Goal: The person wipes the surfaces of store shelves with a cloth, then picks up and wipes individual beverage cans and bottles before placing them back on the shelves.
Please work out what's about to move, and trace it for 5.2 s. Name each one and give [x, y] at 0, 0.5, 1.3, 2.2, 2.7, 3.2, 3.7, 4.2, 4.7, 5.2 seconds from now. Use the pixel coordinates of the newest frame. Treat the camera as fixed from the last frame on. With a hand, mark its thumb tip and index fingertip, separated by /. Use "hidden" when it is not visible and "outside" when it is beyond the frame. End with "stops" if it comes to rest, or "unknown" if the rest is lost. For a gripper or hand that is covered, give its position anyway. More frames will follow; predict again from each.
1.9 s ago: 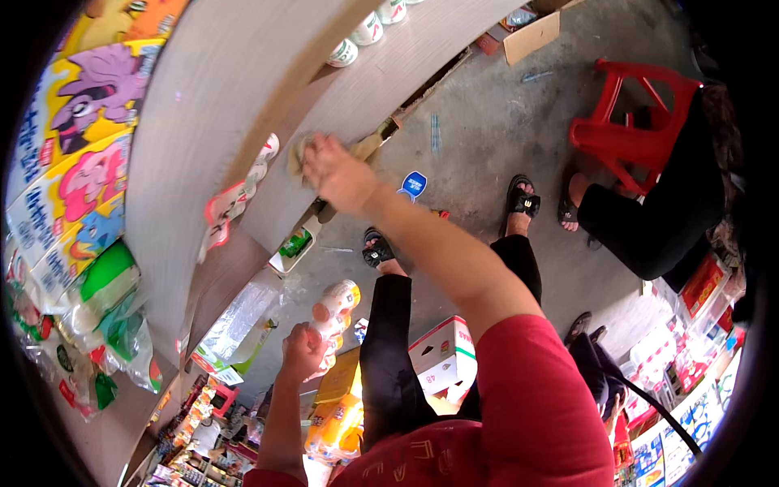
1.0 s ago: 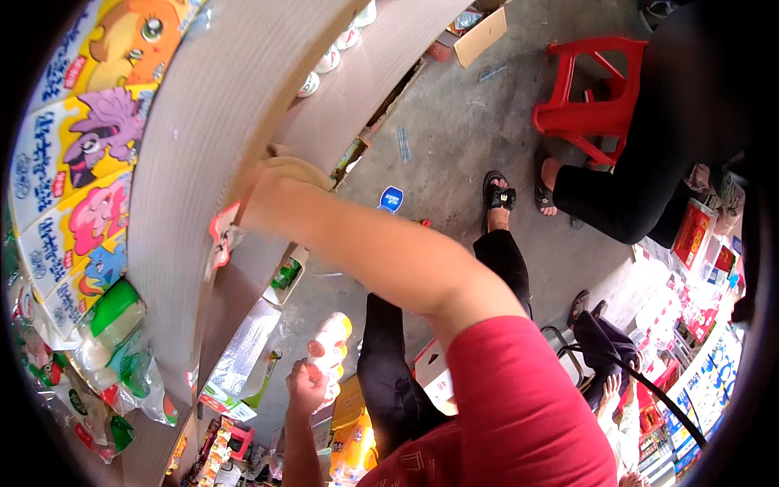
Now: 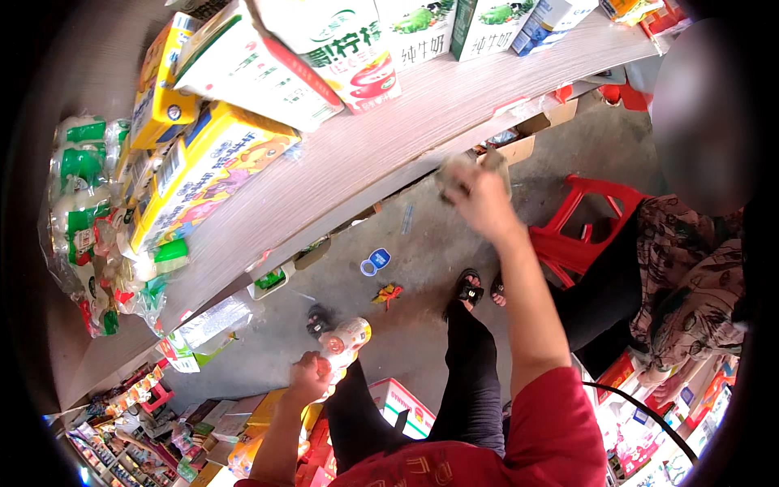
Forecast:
olive-brown cleaning cloth: [469, 174] [295, 194] hidden [356, 199] [336, 194] [313, 189] [289, 184] [294, 222] [300, 254] [295, 256]
pack of orange-and-white drink bottles: [342, 348] [322, 346] [279, 345] [295, 349] [287, 348] [277, 370] [297, 346] [275, 358] [301, 347] [292, 346]
pack of white milk drink bottles: [389, 136] [355, 128] stops
left hand: [331, 371]/[321, 356] [308, 367]/[302, 350] [276, 356]/[271, 342] [278, 366]/[275, 354] [272, 367]/[268, 354] [279, 374]/[273, 359] [281, 366]/[277, 351] [276, 363]/[269, 350] [285, 366]/[280, 351] [277, 363]/[273, 350]
right hand: [450, 190]/[447, 170] [297, 203]/[318, 172] [239, 171]/[242, 156] [265, 155]/[268, 144] [224, 209]/[223, 206] [230, 233]/[230, 229] [255, 182]/[249, 174] [216, 199]/[211, 190] [275, 292]/[272, 292] [241, 208]/[238, 187]

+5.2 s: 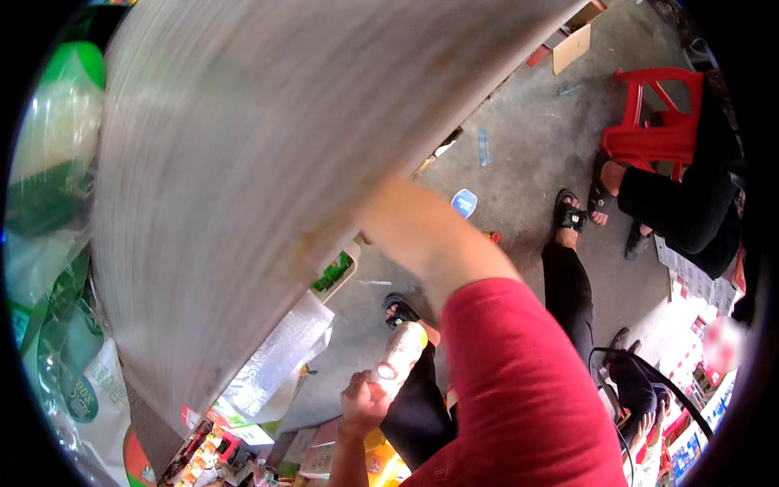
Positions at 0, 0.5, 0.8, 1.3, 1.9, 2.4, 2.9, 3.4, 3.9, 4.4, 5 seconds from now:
olive-brown cleaning cloth: [374, 220] [367, 224] [380, 264] [359, 259] [498, 280] [478, 277] [487, 261] [492, 260] [494, 259] [492, 254] [473, 262]
pack of orange-and-white drink bottles: [399, 358] [401, 363] [401, 385] [367, 373] [346, 175] [346, 170] [409, 124] stops
left hand: [385, 390]/[374, 375] [392, 399]/[375, 384] [401, 413]/[385, 405] [385, 416]/[353, 404] [312, 215]/[282, 189] [330, 225]/[295, 179] [441, 38]/[392, 22] [353, 20]/[320, 20] [338, 100]/[306, 105] [293, 181]/[262, 185] [271, 225]/[240, 225]
right hand: [267, 177]/[254, 150] [296, 252]/[286, 237] [379, 226]/[349, 216] [333, 252]/[313, 243] [523, 283]/[497, 267] [502, 282]/[479, 267] [509, 270]/[487, 251] [514, 267]/[493, 247] [518, 264]/[495, 244] [513, 261]/[491, 243] [495, 269]/[470, 251]

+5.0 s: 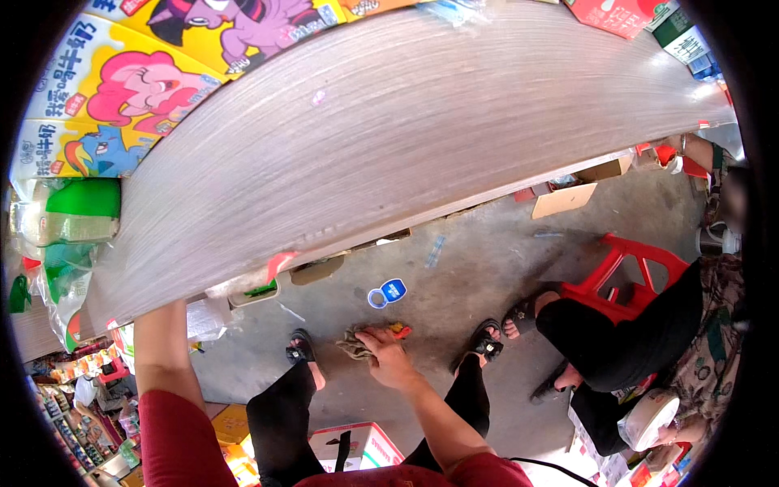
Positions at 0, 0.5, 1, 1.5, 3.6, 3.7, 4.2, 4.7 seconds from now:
pack of white milk drink bottles: hidden hidden [475, 176] [468, 168] [386, 177] [386, 189] stops
left hand: [216, 239]/[201, 223] [209, 247]/[192, 229] [418, 193]/[379, 131] [420, 160]/[393, 144] [323, 206]/[316, 171] [312, 192]/[312, 153] [276, 194]/[276, 170] [254, 190]/[256, 171]

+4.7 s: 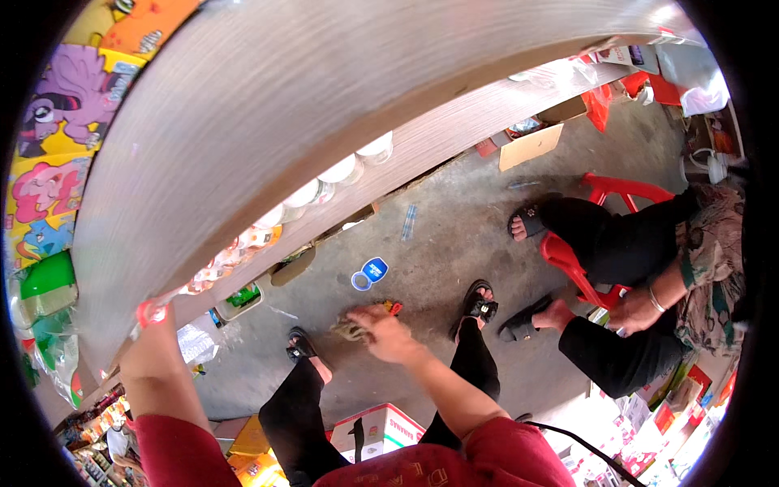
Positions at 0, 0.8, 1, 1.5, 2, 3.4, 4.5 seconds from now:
olive-brown cleaning cloth: [353, 328] [416, 154] [434, 104] [439, 238] [436, 148] outside [300, 191]
left hand: [210, 203]/[208, 185] [324, 386]/[320, 375] [317, 386]/[312, 373] [297, 417]/[291, 407] [310, 439]/[303, 427] outside outside
right hand: [371, 334]/[352, 314] [383, 56]/[404, 29] [383, 90]/[387, 63] [447, 243]/[434, 221] [425, 175]/[428, 141] outside [271, 252]/[249, 197]

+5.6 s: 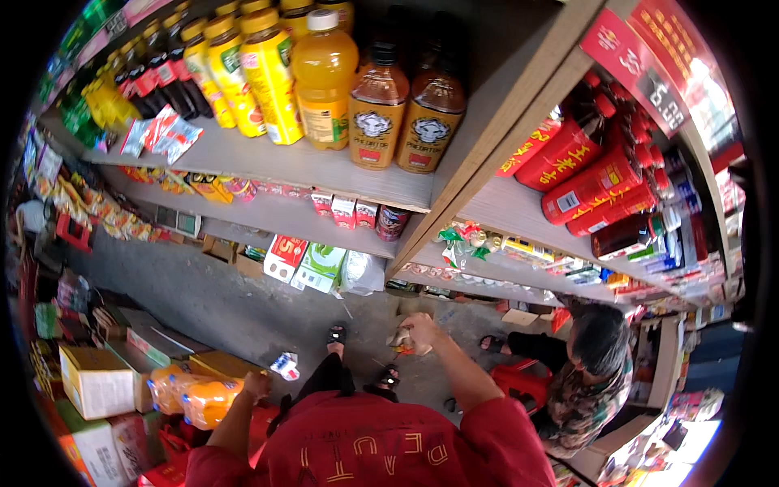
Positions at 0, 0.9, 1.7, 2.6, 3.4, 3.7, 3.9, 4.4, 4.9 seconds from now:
olive-brown cleaning cloth: [413, 329] [414, 368] [413, 362] [277, 303] [289, 226] [241, 229] [208, 220] [140, 213] [138, 201]
left hand: [271, 388]/[266, 387] [414, 380]/[411, 366] [350, 384]/[340, 377] [268, 427]/[272, 425] [182, 336]/[185, 335] [154, 294]/[153, 297] [138, 299]/[141, 293] [136, 318]/[138, 316] [143, 356]/[144, 351]
right hand: [409, 331]/[400, 324] [414, 365]/[407, 345] [412, 356]/[410, 349] [270, 304]/[274, 293] [283, 241]/[286, 217] [236, 237]/[241, 222] [202, 232]/[206, 220] [143, 215]/[145, 205] [130, 211]/[137, 206]

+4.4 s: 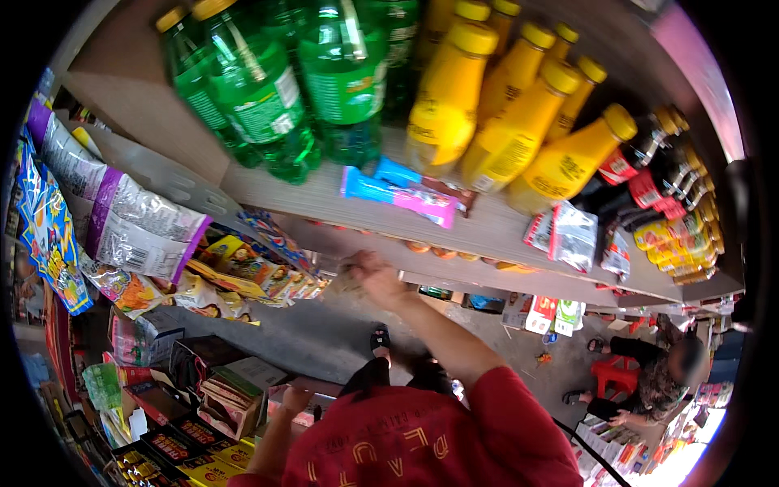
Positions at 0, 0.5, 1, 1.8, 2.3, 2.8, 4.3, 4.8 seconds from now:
olive-brown cleaning cloth: [351, 275] [305, 244] [448, 341] [487, 303] [469, 277] [472, 246] [404, 269] [414, 265]
gold cans in clear plastic wrap: hidden hidden hidden [481, 275] [470, 281] [436, 290] [386, 322] [394, 320]
left hand: [311, 396]/[311, 391] [315, 431]/[313, 424] [321, 354]/[315, 351] [458, 282]/[455, 276] [439, 268]/[434, 273] [401, 284]/[398, 290] [348, 327]/[344, 333] [355, 325]/[351, 330]
right hand: [362, 280]/[357, 263] [297, 262]/[301, 250] [452, 346]/[449, 331] [485, 308]/[495, 300] [459, 279]/[466, 267] [452, 250]/[465, 244] [393, 291]/[393, 284] [400, 271]/[406, 257]

